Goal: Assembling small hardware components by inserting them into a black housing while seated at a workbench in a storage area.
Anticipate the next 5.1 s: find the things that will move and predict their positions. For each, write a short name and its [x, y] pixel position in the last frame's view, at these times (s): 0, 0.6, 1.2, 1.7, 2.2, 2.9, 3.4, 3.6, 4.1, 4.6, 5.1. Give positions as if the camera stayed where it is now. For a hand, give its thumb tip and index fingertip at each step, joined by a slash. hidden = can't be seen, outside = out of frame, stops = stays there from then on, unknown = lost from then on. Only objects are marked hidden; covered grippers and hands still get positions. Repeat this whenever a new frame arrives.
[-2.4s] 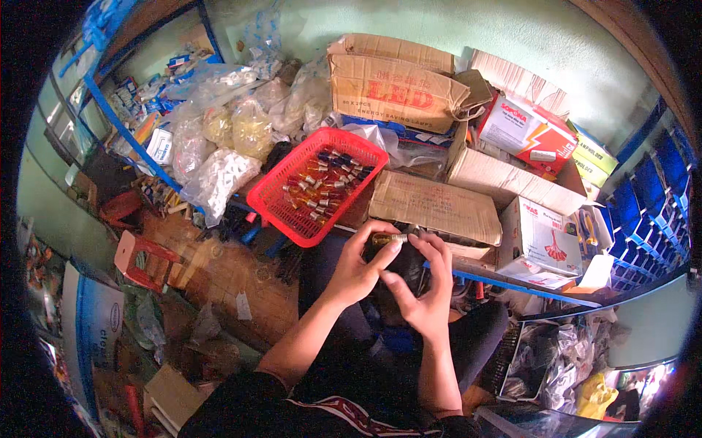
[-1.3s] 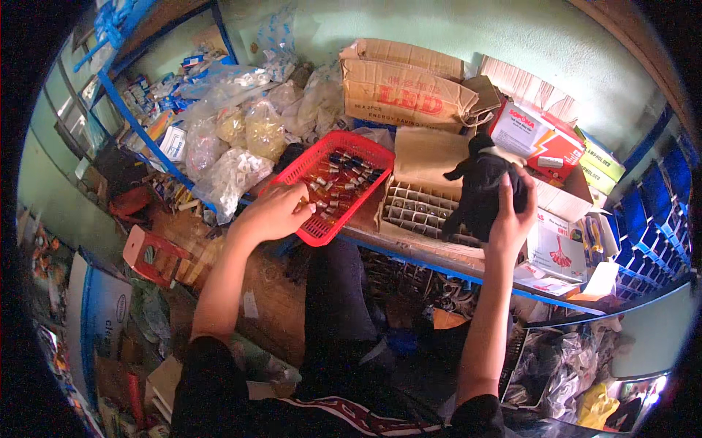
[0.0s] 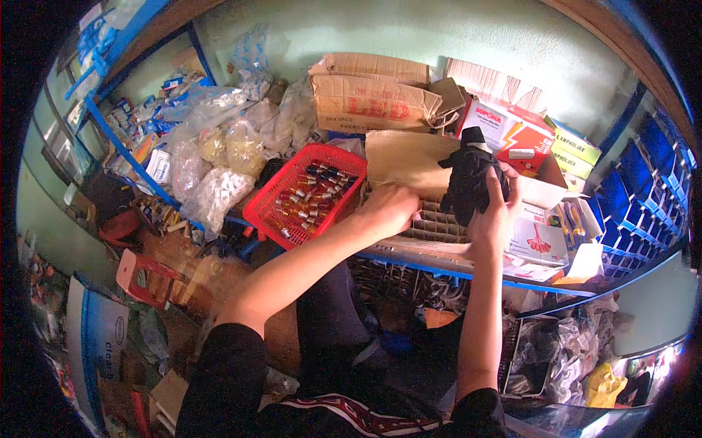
black cloth glove: [469, 178] [442, 197] [411, 206] [401, 212] [404, 223] [398, 215] [399, 228] [391, 224] stops
cardboard box with dividers: [426, 217] [411, 216] [434, 219] stops
small amber bulb: hidden [414, 192] [396, 205] [405, 194] [409, 198] [379, 221] [399, 231] [396, 217] [399, 221] [417, 209] [399, 204]
left hand: [401, 216]/[404, 213] [401, 197]/[402, 195] [397, 205]/[396, 200] [396, 214]/[400, 187] [414, 230]/[409, 195] [373, 195]/[384, 186] [403, 222]/[404, 205] [395, 207]/[394, 198] [396, 211]/[395, 203] [398, 227]/[409, 191] [394, 218]/[398, 196]
right hand: [489, 170]/[494, 165] [456, 191]/[462, 185] [406, 217]/[414, 198] [415, 198]/[405, 195] [417, 193]/[410, 196] [413, 204]/[414, 192] [412, 226]/[412, 218] [408, 225]/[409, 214] [413, 211]/[417, 220] [418, 210]/[418, 203] [408, 211]/[399, 207]

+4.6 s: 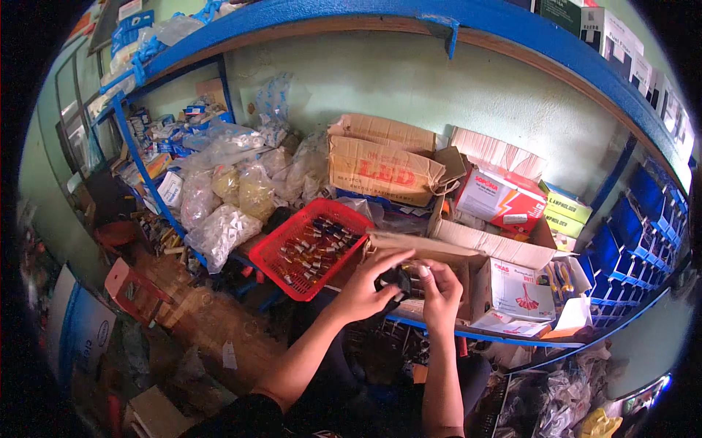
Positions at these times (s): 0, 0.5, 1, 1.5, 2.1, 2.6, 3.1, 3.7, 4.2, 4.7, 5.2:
black cloth glove: [393, 283] [391, 284] [397, 287] [389, 285] [394, 277] [409, 269] [459, 242] [456, 247] [445, 253] [424, 268] [422, 269]
cardboard box with dividers: [430, 278] [430, 278] [430, 278] [430, 278] [430, 278] [390, 277] [409, 268] [420, 277] stops
small amber bulb: [415, 269] [399, 263] [385, 261] [379, 260] [383, 266] [345, 247] [297, 264] hidden hidden hidden hidden
small amber bulb: hidden hidden hidden hidden hidden hidden hidden hidden [420, 252] [406, 255] [405, 256]
left hand: [396, 285]/[409, 253] [393, 276]/[398, 256] [389, 270]/[396, 257] [377, 269]/[379, 251] [385, 274]/[385, 264] [345, 254]/[333, 254] [293, 266]/[294, 259] [401, 274]/[391, 264] [400, 255]/[395, 253] [405, 250]/[406, 246] [405, 259]/[401, 252]
right hand: [416, 270]/[416, 264] [407, 271]/[398, 267] [388, 286]/[389, 263] [395, 281]/[394, 256] [403, 275]/[400, 257] [423, 262]/[422, 250] [474, 254]/[471, 231] [474, 241]/[474, 233] [458, 246]/[461, 238] [420, 262]/[429, 262] [415, 268]/[426, 257]

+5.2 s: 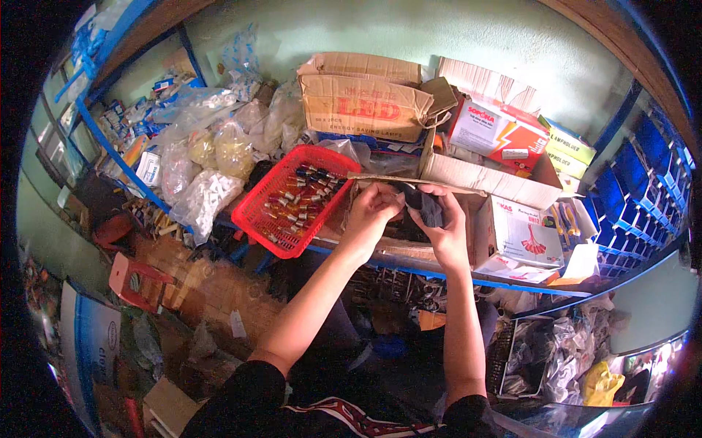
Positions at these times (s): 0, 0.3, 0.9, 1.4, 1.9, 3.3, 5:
black cloth glove: [419, 210] [418, 212] [418, 212] [420, 208] [415, 207] [461, 189] [423, 201]
cardboard box with dividers: [408, 228] [408, 228] [408, 228] [408, 228] [408, 228] [401, 210] [408, 218]
small amber bulb: [399, 197] [399, 200] [403, 203] [403, 203] [401, 202] [275, 221] hidden
left hand: [400, 201]/[394, 193] [399, 210]/[397, 196] [402, 210]/[398, 195] [400, 211]/[405, 187] [400, 198]/[387, 202] [260, 218]/[264, 212] [397, 185]/[400, 178]
right hand: [410, 210]/[422, 196] [412, 210]/[419, 198] [413, 209]/[418, 200] [423, 201]/[421, 193] [412, 210]/[417, 194] [470, 195]/[475, 173] [427, 194]/[433, 184]

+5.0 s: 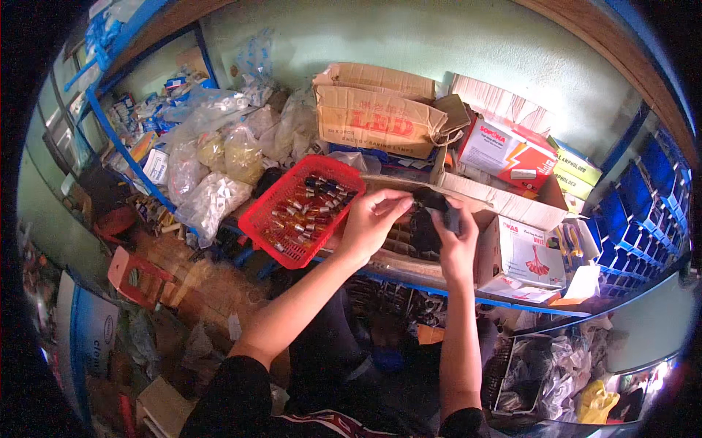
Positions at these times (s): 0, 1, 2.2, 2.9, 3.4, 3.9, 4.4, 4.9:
black cloth glove: [430, 219] [431, 221] [425, 224] [471, 210] [466, 220] [378, 235] [331, 293] [337, 285]
small amber bulb: [415, 205] [408, 199] [414, 212] [275, 226] hidden hidden hidden hidden
left hand: [405, 202]/[408, 195] [405, 205]/[404, 190] [406, 211]/[399, 213] [263, 224]/[262, 220] [290, 226]/[292, 210] [359, 244]/[368, 224] [328, 254]/[329, 261] [335, 251]/[335, 260]
right hand: [435, 213]/[440, 203] [431, 214]/[434, 205] [425, 216]/[426, 205] [488, 211]/[485, 197] [472, 224]/[475, 212] [392, 234]/[384, 204] [371, 229]/[372, 219] [377, 222]/[376, 219]

